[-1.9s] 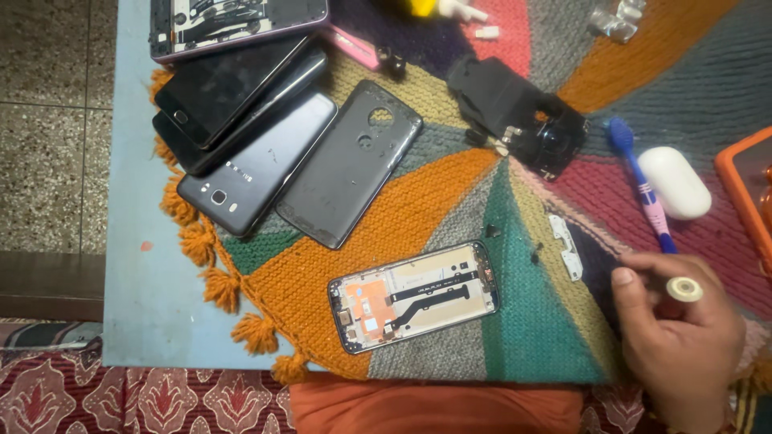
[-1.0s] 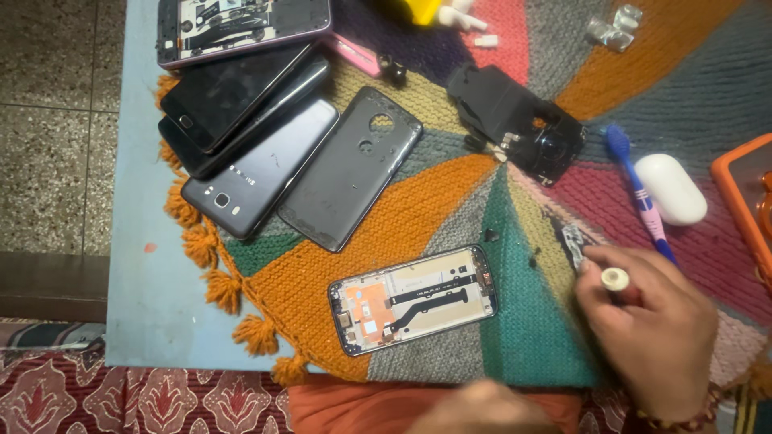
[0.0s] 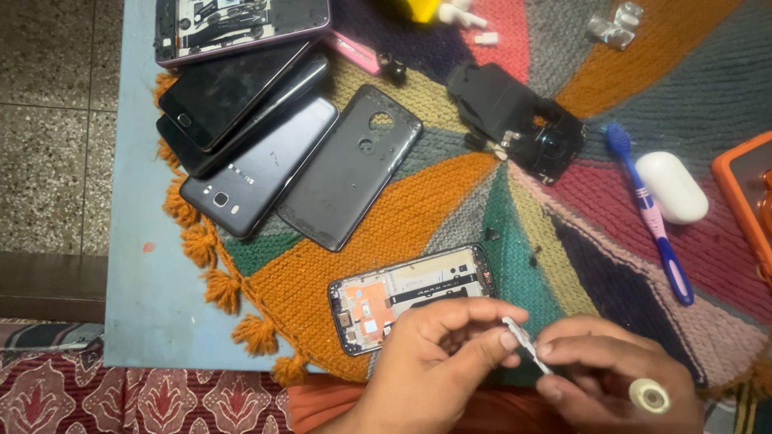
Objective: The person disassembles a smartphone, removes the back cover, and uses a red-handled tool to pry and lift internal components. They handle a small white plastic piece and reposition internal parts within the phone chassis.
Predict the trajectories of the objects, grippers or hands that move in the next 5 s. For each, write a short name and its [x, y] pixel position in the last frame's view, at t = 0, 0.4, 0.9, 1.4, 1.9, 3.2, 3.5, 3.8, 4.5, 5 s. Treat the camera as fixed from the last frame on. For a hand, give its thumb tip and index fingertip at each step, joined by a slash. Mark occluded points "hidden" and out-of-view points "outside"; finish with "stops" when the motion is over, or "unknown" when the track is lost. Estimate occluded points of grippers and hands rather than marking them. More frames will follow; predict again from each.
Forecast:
open smartphone chassis: [413, 298] [413, 298] [413, 298] [409, 292] [410, 293] [409, 290] [409, 291] [409, 291] [421, 305] [440, 318]
small white plastic piece: [527, 344] [516, 323] [511, 297] [497, 279] [480, 274] [475, 268] [475, 268] [474, 267] [475, 270] [471, 278]
red screwdriver with cream cap: [644, 399] [619, 391] [579, 369] [538, 335] [512, 327] [501, 324] [498, 320] [493, 320] [518, 319] [511, 316]
left hand: [507, 340]/[523, 319] [498, 336]/[506, 298] [458, 307]/[453, 257] [456, 342]/[447, 270] [459, 329]/[448, 267] [460, 324]/[452, 254] [460, 327]/[457, 256] [462, 321]/[456, 254] [467, 338]/[455, 255] [469, 327]/[436, 262]
right hand: [546, 386]/[544, 353] [529, 364]/[538, 329] [504, 338]/[505, 337] [493, 311]/[504, 287] [472, 302]/[485, 275] [467, 293]/[478, 269] [466, 294]/[479, 268] [467, 295]/[477, 267] [477, 298]/[494, 272] [473, 307]/[487, 269]

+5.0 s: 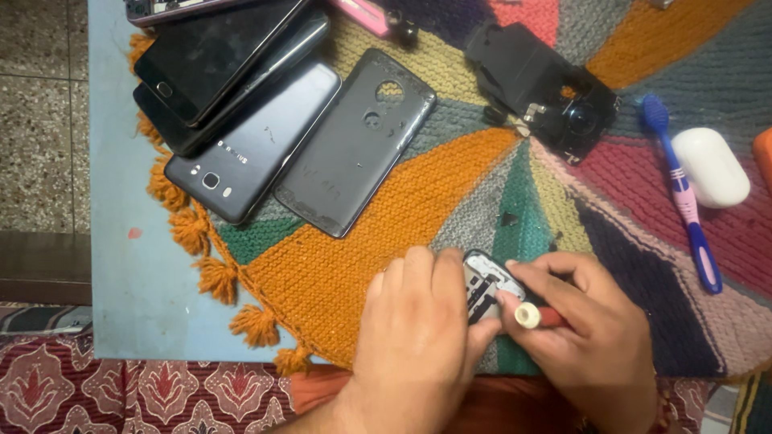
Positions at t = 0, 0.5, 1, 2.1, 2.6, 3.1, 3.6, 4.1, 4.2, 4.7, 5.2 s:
open smartphone chassis: [458, 316] [459, 345] [461, 346] [466, 342] [469, 318] [457, 312] [451, 311] [444, 296] [443, 297] [433, 317] [431, 316]
small white plastic piece: [496, 274] [480, 297] [484, 295] [505, 297] [548, 287] [492, 253] [535, 259] [571, 298] [561, 270] [561, 270] [556, 282]
red screwdriver with cream cap: [542, 317] [534, 366] [528, 367] [566, 328] [647, 284] [584, 281] [642, 299] [621, 285] [628, 263] [598, 317] [616, 324]
left hand: [495, 329]/[459, 256] [471, 315]/[466, 270] [472, 320]/[478, 268] [476, 303]/[468, 257] [483, 265]/[475, 210] [471, 265]/[472, 219] [463, 262]/[460, 217] [472, 265]/[474, 227] [472, 270]/[476, 227] [492, 347]/[486, 280] [477, 357]/[475, 291]
right hand: [498, 306]/[514, 263] [501, 318]/[508, 294] [495, 319]/[508, 301] [514, 326]/[528, 314] [576, 290]/[595, 264] [511, 271]/[527, 254] [553, 283]/[568, 260] [594, 306]/[594, 269] [589, 288]/[599, 230] [550, 321]/[582, 285] [562, 320]/[572, 288]

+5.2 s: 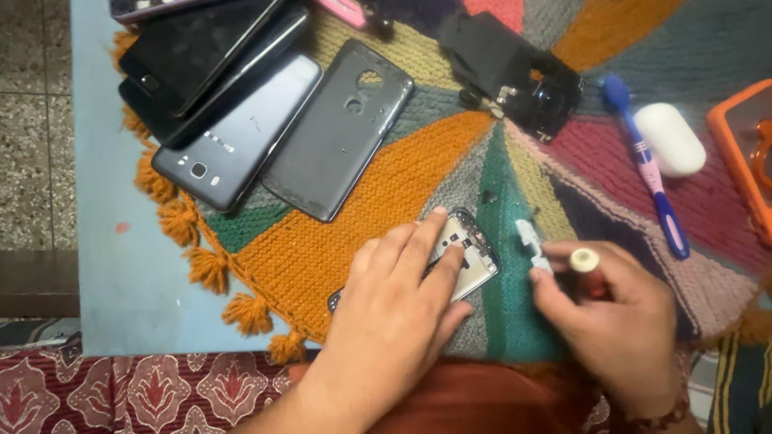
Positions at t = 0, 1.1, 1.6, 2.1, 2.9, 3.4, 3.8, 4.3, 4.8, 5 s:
open smartphone chassis: [417, 274] [404, 245] [413, 244] [417, 246] [443, 248] [464, 284] [462, 299] [461, 300] [451, 270] [441, 263]
small white plastic piece: [534, 247] [466, 222] [470, 221] [472, 220] [479, 220] [486, 260] [481, 289] [473, 283] [468, 218] [465, 218]
red screwdriver with cream cap: [589, 275] [484, 255] [485, 251] [486, 247] [517, 242] [567, 250] [594, 277] [585, 280] [521, 249] [517, 251]
left hand: [462, 310]/[456, 246] [450, 284]/[442, 199] [460, 279]/[453, 199] [466, 276]/[456, 189] [476, 249]/[456, 175] [494, 267]/[482, 213] [476, 286]/[485, 271] [479, 272]/[482, 267] [460, 210]/[452, 182] [432, 223]/[448, 194]
right hand: [540, 277]/[548, 246] [466, 255]/[470, 211] [469, 248]/[472, 208] [471, 246]/[474, 206] [489, 239]/[501, 206] [509, 269]/[497, 243] [517, 300]/[510, 276] [510, 289]/[501, 273] [482, 237]/[491, 208] [478, 240]/[486, 210]

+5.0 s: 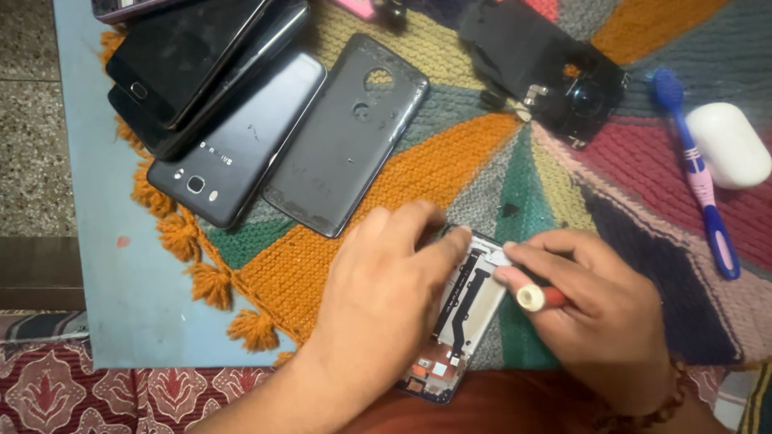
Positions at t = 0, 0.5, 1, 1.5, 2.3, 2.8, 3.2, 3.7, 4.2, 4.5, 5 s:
open smartphone chassis: [455, 315] [448, 303] [450, 296] [450, 289] [446, 286] [451, 287] [452, 285] [453, 290] [448, 295] [441, 293] [442, 291]
small white plastic piece: [484, 248] [478, 240] [478, 235] stops
red screwdriver with cream cap: [544, 297] [524, 304] [518, 299] [518, 293] [511, 290] [512, 293] [513, 302] [509, 305] [493, 301] [491, 297] [493, 291]
left hand: [446, 266]/[464, 233] [444, 274]/[462, 221] [446, 268]/[459, 225] [449, 264]/[462, 215] [457, 231]/[449, 206] [445, 251]/[455, 226] [455, 249]/[455, 222] [445, 267]/[452, 230] [441, 273]/[449, 231] [452, 249]/[453, 212] [460, 240]/[455, 220]
right hand: [499, 280]/[508, 245] [496, 266]/[506, 249] [493, 263]/[505, 247] [492, 259]/[505, 244] [488, 258]/[503, 244] [494, 260]/[497, 242] [498, 267]/[502, 245] [488, 279]/[492, 254] [483, 279]/[479, 245] stops

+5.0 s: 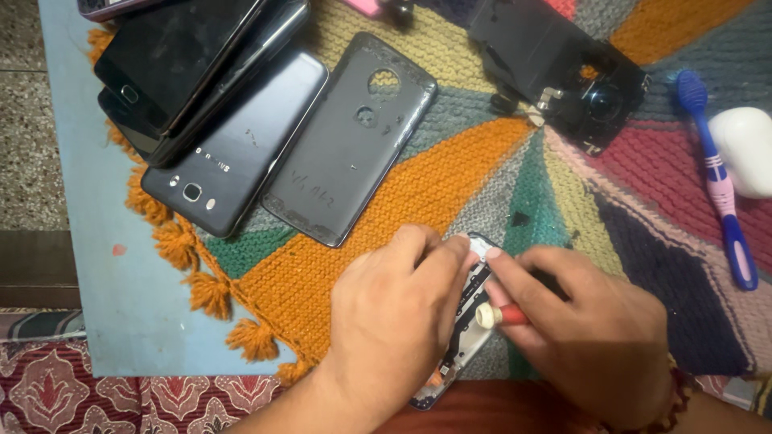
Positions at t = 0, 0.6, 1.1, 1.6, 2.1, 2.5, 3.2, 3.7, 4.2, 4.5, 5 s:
open smartphone chassis: [451, 319] [444, 324] [442, 324] [435, 320] [429, 319] [429, 323] [438, 323] [445, 339] [451, 342] [458, 328] [461, 331]
small white plastic piece: [486, 253] [482, 256] [479, 256] [473, 253] [470, 251] [468, 254] [475, 253] [483, 265] [494, 269] [502, 262] [505, 263]
red screwdriver with cream cap: [504, 315] [498, 315] [500, 313] [490, 312] [480, 314] [487, 318] [491, 325] [497, 330] [541, 335] [536, 337] [527, 334]
left hand: [471, 265]/[465, 243] [463, 269]/[461, 247] [458, 275]/[461, 252] [445, 283]/[457, 249] [442, 292]/[453, 248] [439, 298]/[450, 252] [443, 294]/[462, 249] [447, 310]/[466, 257] [447, 317]/[468, 254] [453, 312]/[477, 248] [461, 313]/[483, 251]
right hand: [492, 295]/[491, 259] [482, 298]/[486, 255] [497, 301]/[486, 259] [488, 297]/[480, 254] [473, 297]/[474, 250] [484, 308]/[473, 258] [483, 309]/[477, 255] [496, 318]/[478, 265] [508, 314]/[517, 282] [514, 300]/[529, 276] [512, 298]/[528, 283]

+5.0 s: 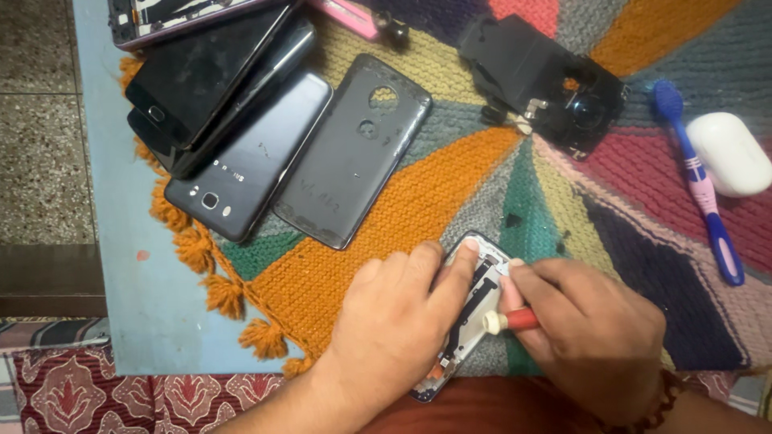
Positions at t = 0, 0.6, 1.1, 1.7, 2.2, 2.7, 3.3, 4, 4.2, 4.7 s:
open smartphone chassis: [454, 316] [458, 322] [469, 343] [454, 329] [447, 334] [436, 330] [437, 325] [441, 315] [440, 315] [434, 313]
small white plastic piece: [492, 256] [499, 266] [494, 287] [477, 269] [467, 275] [452, 271] [454, 268] [453, 257] [452, 260] [450, 266]
red screwdriver with cream cap: [514, 319] [550, 293] [577, 300] [594, 301] [517, 308] [499, 314] [504, 317] [501, 307] stops
left hand: [453, 301]/[471, 244] [514, 301]/[474, 223] [522, 311]/[485, 246] [455, 305]/[458, 254] [439, 307]/[443, 270] [429, 309]/[428, 264] [419, 299]/[429, 255] [421, 295]/[429, 248] [421, 298]/[429, 255] [417, 308]/[426, 268]
right hand: [500, 288]/[513, 273] [538, 301]/[526, 260] [533, 297]/[533, 264] [547, 295]/[554, 266] [487, 295]/[497, 258] [474, 285]/[485, 265] [474, 285]/[484, 269] [474, 275]/[484, 259] [471, 278]/[483, 262] [468, 282]/[482, 268]

